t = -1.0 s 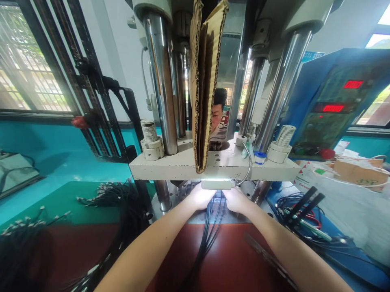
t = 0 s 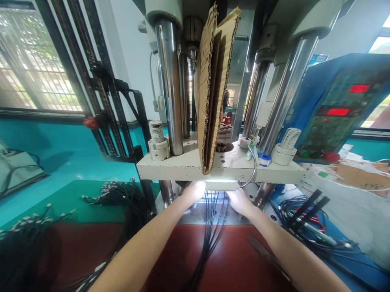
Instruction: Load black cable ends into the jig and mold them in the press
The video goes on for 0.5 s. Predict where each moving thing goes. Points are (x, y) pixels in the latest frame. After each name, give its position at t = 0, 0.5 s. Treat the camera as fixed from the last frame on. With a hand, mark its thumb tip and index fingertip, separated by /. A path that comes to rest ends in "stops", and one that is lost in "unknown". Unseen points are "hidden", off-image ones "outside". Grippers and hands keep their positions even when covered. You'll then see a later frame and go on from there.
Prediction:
left hand: (206, 185)/(208, 186) (226, 195)/(224, 188)

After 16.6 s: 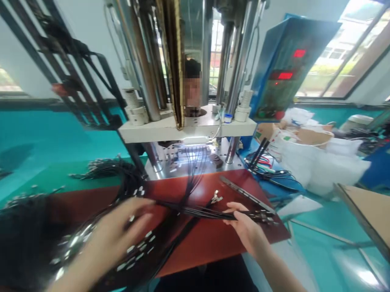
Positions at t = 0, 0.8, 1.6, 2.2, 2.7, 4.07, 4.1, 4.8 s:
left hand: (144, 218)/(151, 206) (247, 211)/(243, 206) (255, 204)/(254, 206) (247, 198)/(245, 198) (249, 206)/(246, 208) (249, 202)/(249, 205) (249, 202)/(249, 205) (248, 196)/(244, 198)
right hand: (235, 210)/(229, 206) (253, 189)/(247, 183) (256, 189)/(245, 184) (267, 216)/(259, 209) (259, 198)/(252, 205) (256, 199)/(248, 194) stops

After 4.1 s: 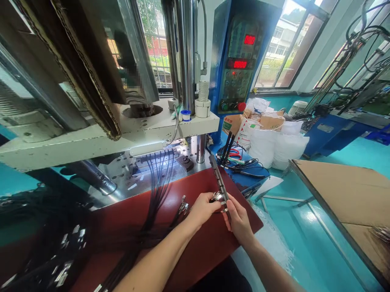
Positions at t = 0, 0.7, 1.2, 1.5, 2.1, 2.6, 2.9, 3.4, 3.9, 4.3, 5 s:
long metal jig bar: (221, 187) (222, 186) (218, 187) (218, 188) (220, 187) (214, 188) (218, 188) (215, 188) (212, 189) (217, 189) (211, 189)
left hand: (222, 204)/(223, 206) (220, 199)/(217, 201) (219, 201)/(217, 204) (219, 202)/(218, 204) (213, 190)/(209, 194) (215, 196)/(212, 202) (209, 188)/(206, 191) (209, 185)/(206, 193) (209, 186)/(206, 194) (194, 174)/(196, 180) (205, 185)/(202, 193)
right hand: (228, 199)/(222, 193) (228, 199)/(223, 193) (226, 201)/(222, 190) (227, 200)/(222, 191) (228, 200)/(224, 191) (222, 203)/(219, 192) (226, 200)/(221, 191) (224, 202)/(220, 193) (221, 204)/(216, 194) (225, 201)/(221, 193) (221, 206)/(217, 195)

